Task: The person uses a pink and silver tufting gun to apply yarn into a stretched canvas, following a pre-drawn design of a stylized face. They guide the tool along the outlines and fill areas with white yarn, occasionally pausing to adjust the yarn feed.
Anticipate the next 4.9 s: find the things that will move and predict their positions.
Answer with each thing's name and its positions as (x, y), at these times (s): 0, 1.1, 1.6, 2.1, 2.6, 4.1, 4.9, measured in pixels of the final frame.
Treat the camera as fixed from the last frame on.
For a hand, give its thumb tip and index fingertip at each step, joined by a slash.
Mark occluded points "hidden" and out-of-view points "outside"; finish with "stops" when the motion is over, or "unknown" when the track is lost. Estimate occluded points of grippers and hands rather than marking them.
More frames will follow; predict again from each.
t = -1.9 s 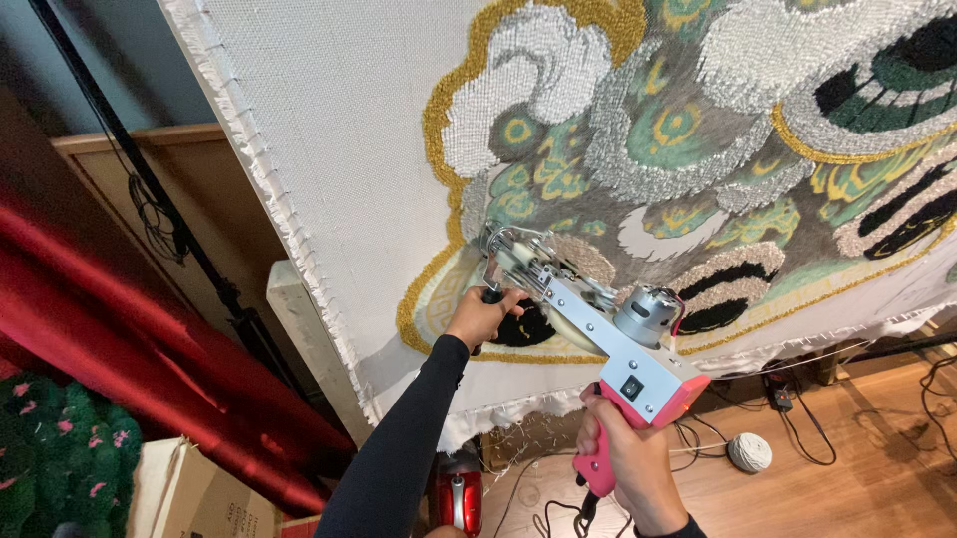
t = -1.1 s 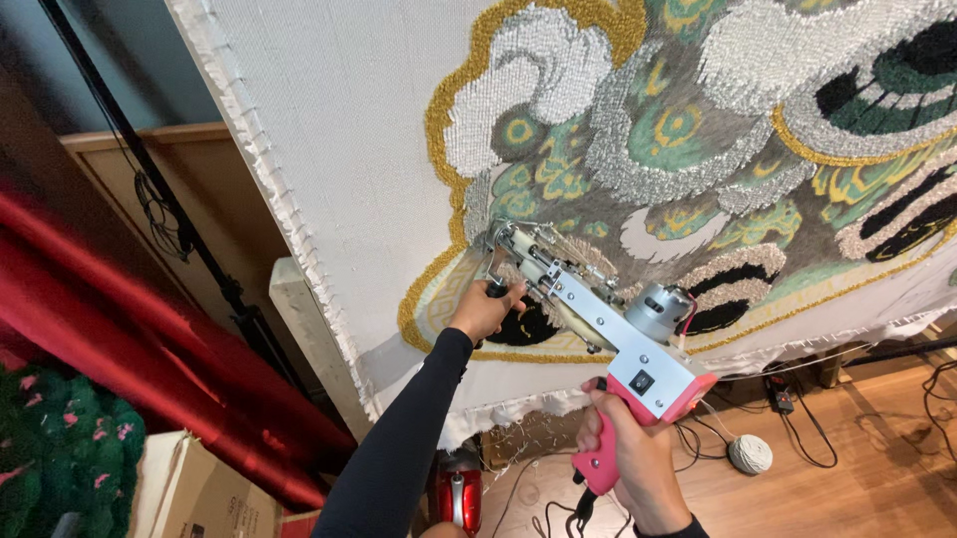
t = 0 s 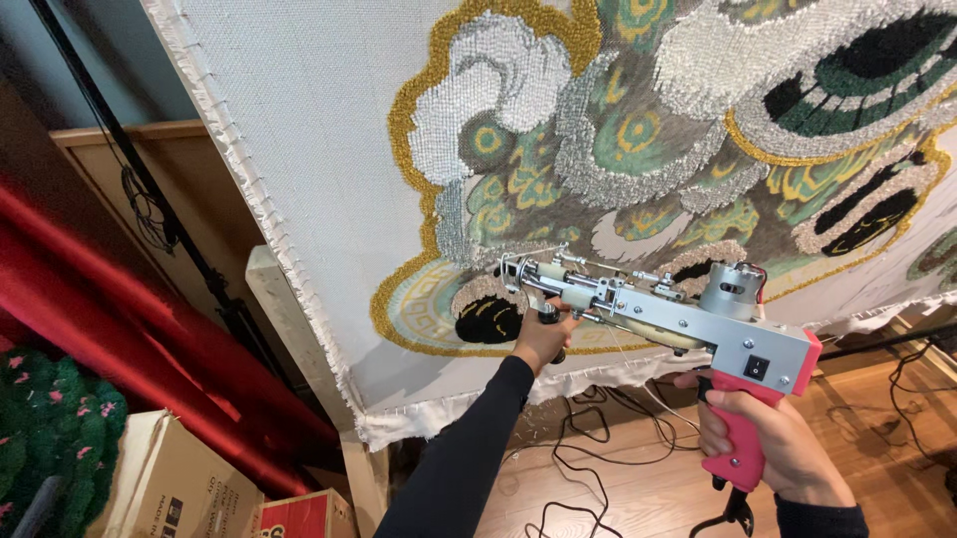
pink and silver tufting gun: (688, 324) (663, 329) (544, 368) (571, 387) (578, 396) (663, 340) (640, 334)
white yarn strand: (665, 407) (657, 401) (756, 391) (760, 396) (775, 420) stops
left hand: (581, 315)/(578, 315) (540, 350)/(537, 348) (473, 400)/(475, 402) (488, 410)/(487, 412) (487, 416)/(482, 418) (548, 348)/(533, 352) (531, 328)/(510, 356)
right hand: (714, 396)/(682, 383) (740, 446)/(746, 443) outside unknown

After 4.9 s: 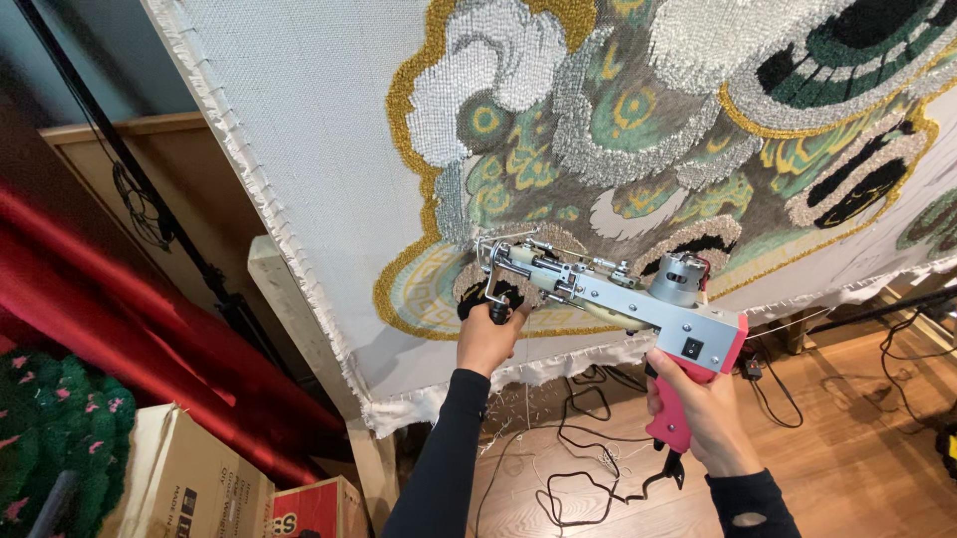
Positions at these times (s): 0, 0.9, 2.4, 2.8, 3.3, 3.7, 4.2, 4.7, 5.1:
pink and silver tufting gun: (636, 306) (569, 306) (559, 309) (565, 305) (607, 305) (650, 321) (621, 325) stops
left hand: (529, 306)/(509, 335) (492, 279)/(476, 301) (472, 269)/(451, 279) (475, 264)/(453, 272) (519, 282)/(514, 271) (548, 292)/(549, 291) (533, 307)/(534, 315) (528, 314)/(529, 321) (523, 317)/(525, 324)
right hand: (654, 356)/(659, 358) (568, 357)/(583, 336) (539, 362)/(532, 362) (548, 359)/(536, 362) (608, 370)/(590, 361) (662, 392)/(636, 378) (635, 393)/(615, 382) (632, 392)/(611, 383) (629, 392)/(608, 385)

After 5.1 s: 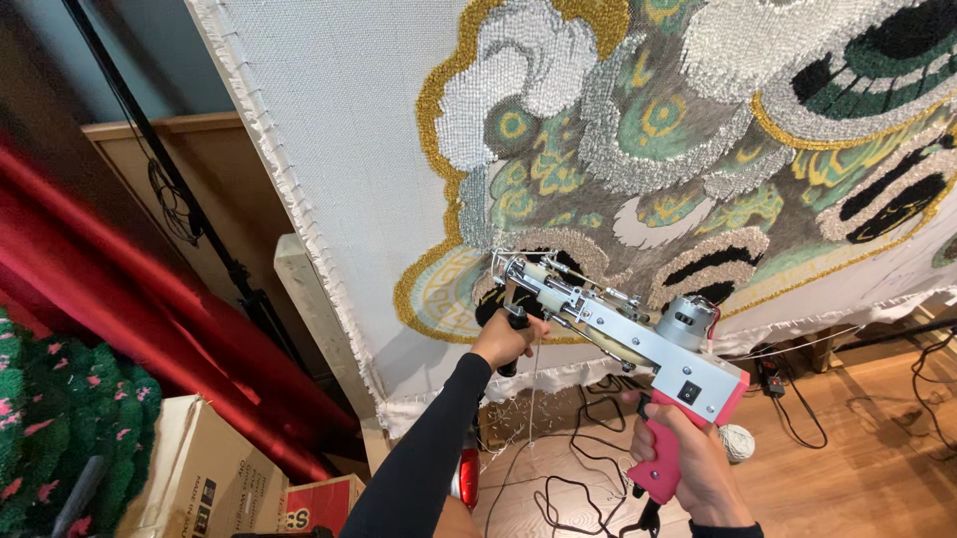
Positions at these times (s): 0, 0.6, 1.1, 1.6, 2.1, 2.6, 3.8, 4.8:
pink and silver tufting gun: (639, 339) (620, 319) (628, 342) (613, 415) (598, 377) (702, 329) (844, 302) (897, 334)
white yarn strand: (792, 347) (792, 347) (792, 347) (792, 347) (766, 230) (931, 162) outside outside
left hand: (542, 326)/(543, 333) (526, 316)/(528, 322) (537, 312)/(536, 315) (598, 344)/(602, 338) (693, 322)/(705, 332) (836, 294)/(847, 311) (885, 238)/(868, 247) (873, 246)/(854, 234)
right hand: (651, 408)/(629, 401) (627, 384)/(607, 380) (636, 409)/(622, 394) (690, 386)/(671, 353) (731, 282)/(728, 274) (881, 214)/(856, 223) outside outside

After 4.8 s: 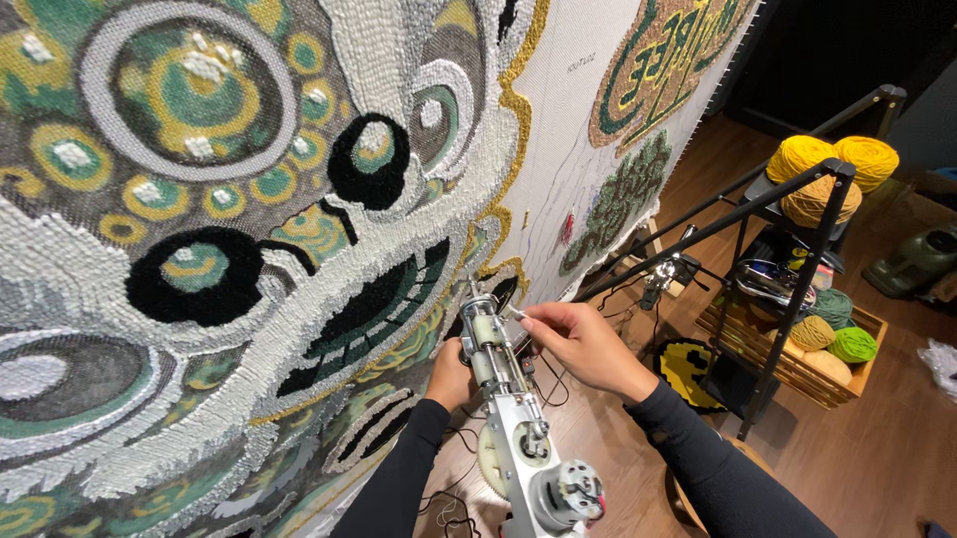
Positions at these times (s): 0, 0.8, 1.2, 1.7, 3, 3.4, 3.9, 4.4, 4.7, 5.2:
pink and silver tufting gun: (520, 441) (559, 430) (560, 387) (579, 343) (592, 337) (586, 349) (593, 344) (595, 349) (588, 352) (581, 355)
white yarn strand: (517, 312) (551, 310) (585, 274) (590, 239) (563, 256) (563, 256) (563, 256) (563, 256) (558, 254) (550, 239)
red-handled yarn threader: (567, 230) (567, 230) (567, 230) (567, 230) (554, 206) (563, 201) (573, 188) (564, 189) stops
left hand: (489, 360)/(477, 347) (512, 344)/(498, 351) (541, 310)/(522, 288) (564, 280)/(549, 263) (566, 275)/(552, 258) (559, 285)/(537, 267) (568, 281)/(553, 265) (565, 283)/(551, 268) (557, 285)/(541, 266) (546, 290)/(525, 271)
right hand: (529, 324)/(521, 323) (561, 308)/(559, 309) (596, 254)/(591, 261) (585, 242)/(582, 248) (550, 204)/(542, 202) (555, 203)/(548, 201) (568, 195)/(553, 183) (579, 184)/(564, 180) (604, 185)/(591, 178) (608, 205)/(601, 194)

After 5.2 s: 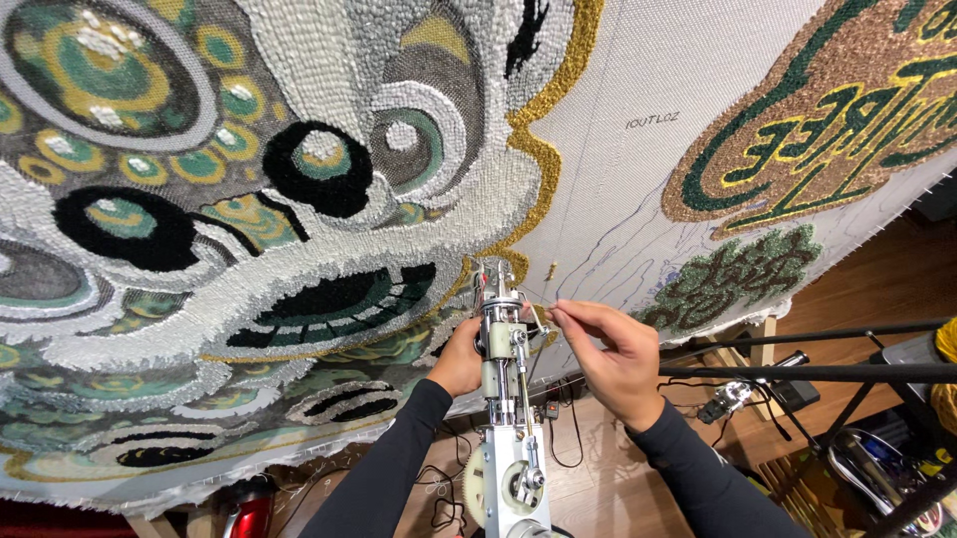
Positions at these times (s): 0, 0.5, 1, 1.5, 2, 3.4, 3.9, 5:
pink and silver tufting gun: (510, 444) (512, 439) (511, 436) (524, 441) (519, 443) (499, 443) (490, 438) (422, 462)
white yarn strand: (535, 311) (528, 299) (529, 303) (544, 310) (552, 289) (494, 307) (494, 307) (460, 317)
red-handled yarn threader: (480, 282) (480, 282) (480, 282) (501, 276) (577, 313) hidden (598, 300) (598, 300)
left hand: (511, 359)/(503, 329) (509, 357)/(500, 323) (512, 356)/(505, 327) (526, 361)/(520, 335) (525, 360)/(527, 328) (486, 359)/(475, 335) (469, 357)/(456, 335) (304, 410)/(294, 426)
right hand: (563, 318)/(561, 301) (540, 288)/(535, 271) (525, 271)/(513, 265) (523, 271)/(501, 265) (583, 301)/(580, 303) (651, 255)/(651, 254) (624, 244)/(631, 234) (605, 304)/(594, 315)

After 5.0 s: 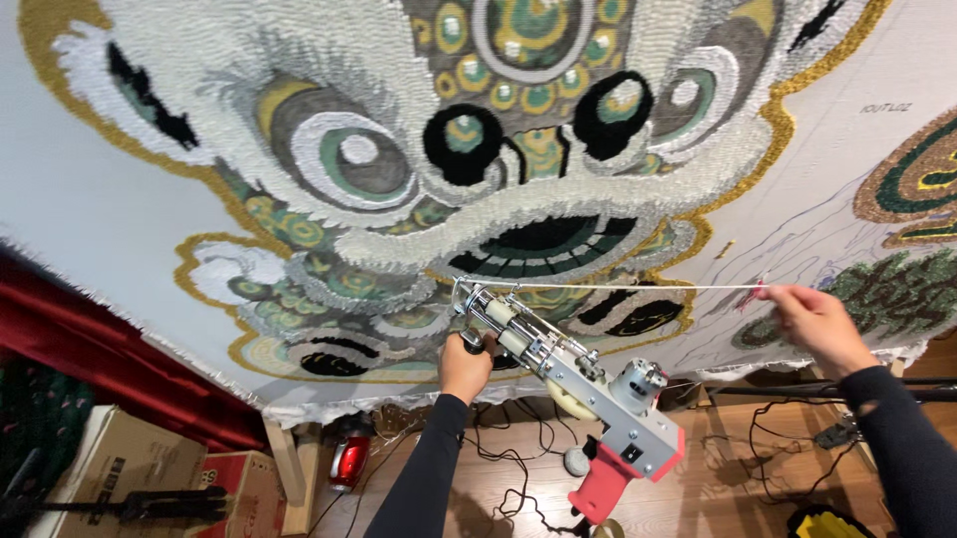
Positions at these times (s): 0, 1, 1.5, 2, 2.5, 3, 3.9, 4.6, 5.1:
pink and silver tufting gun: (586, 396) (562, 401) (554, 400) (601, 406) (655, 439) (572, 394) (498, 379) (501, 362) (559, 326)
white yarn strand: (628, 285) (651, 300) (644, 307) (678, 350) (683, 384) outside outside (677, 404) (428, 245)
left hand: (494, 336)/(480, 349) (461, 353)/(446, 377) (456, 356)/(439, 376) (507, 356)/(506, 350) (577, 363)/(575, 366) (524, 347)/(523, 328) (454, 338)/(453, 331) (435, 311)/(432, 301) (463, 307)/(461, 308)
right hand: (774, 291)/(758, 300) (830, 301)/(816, 312) (816, 304)/(802, 315) (698, 336)/(694, 345) (693, 395)/(688, 395) outside outside (739, 389)/(755, 329) (612, 390)/(594, 374)

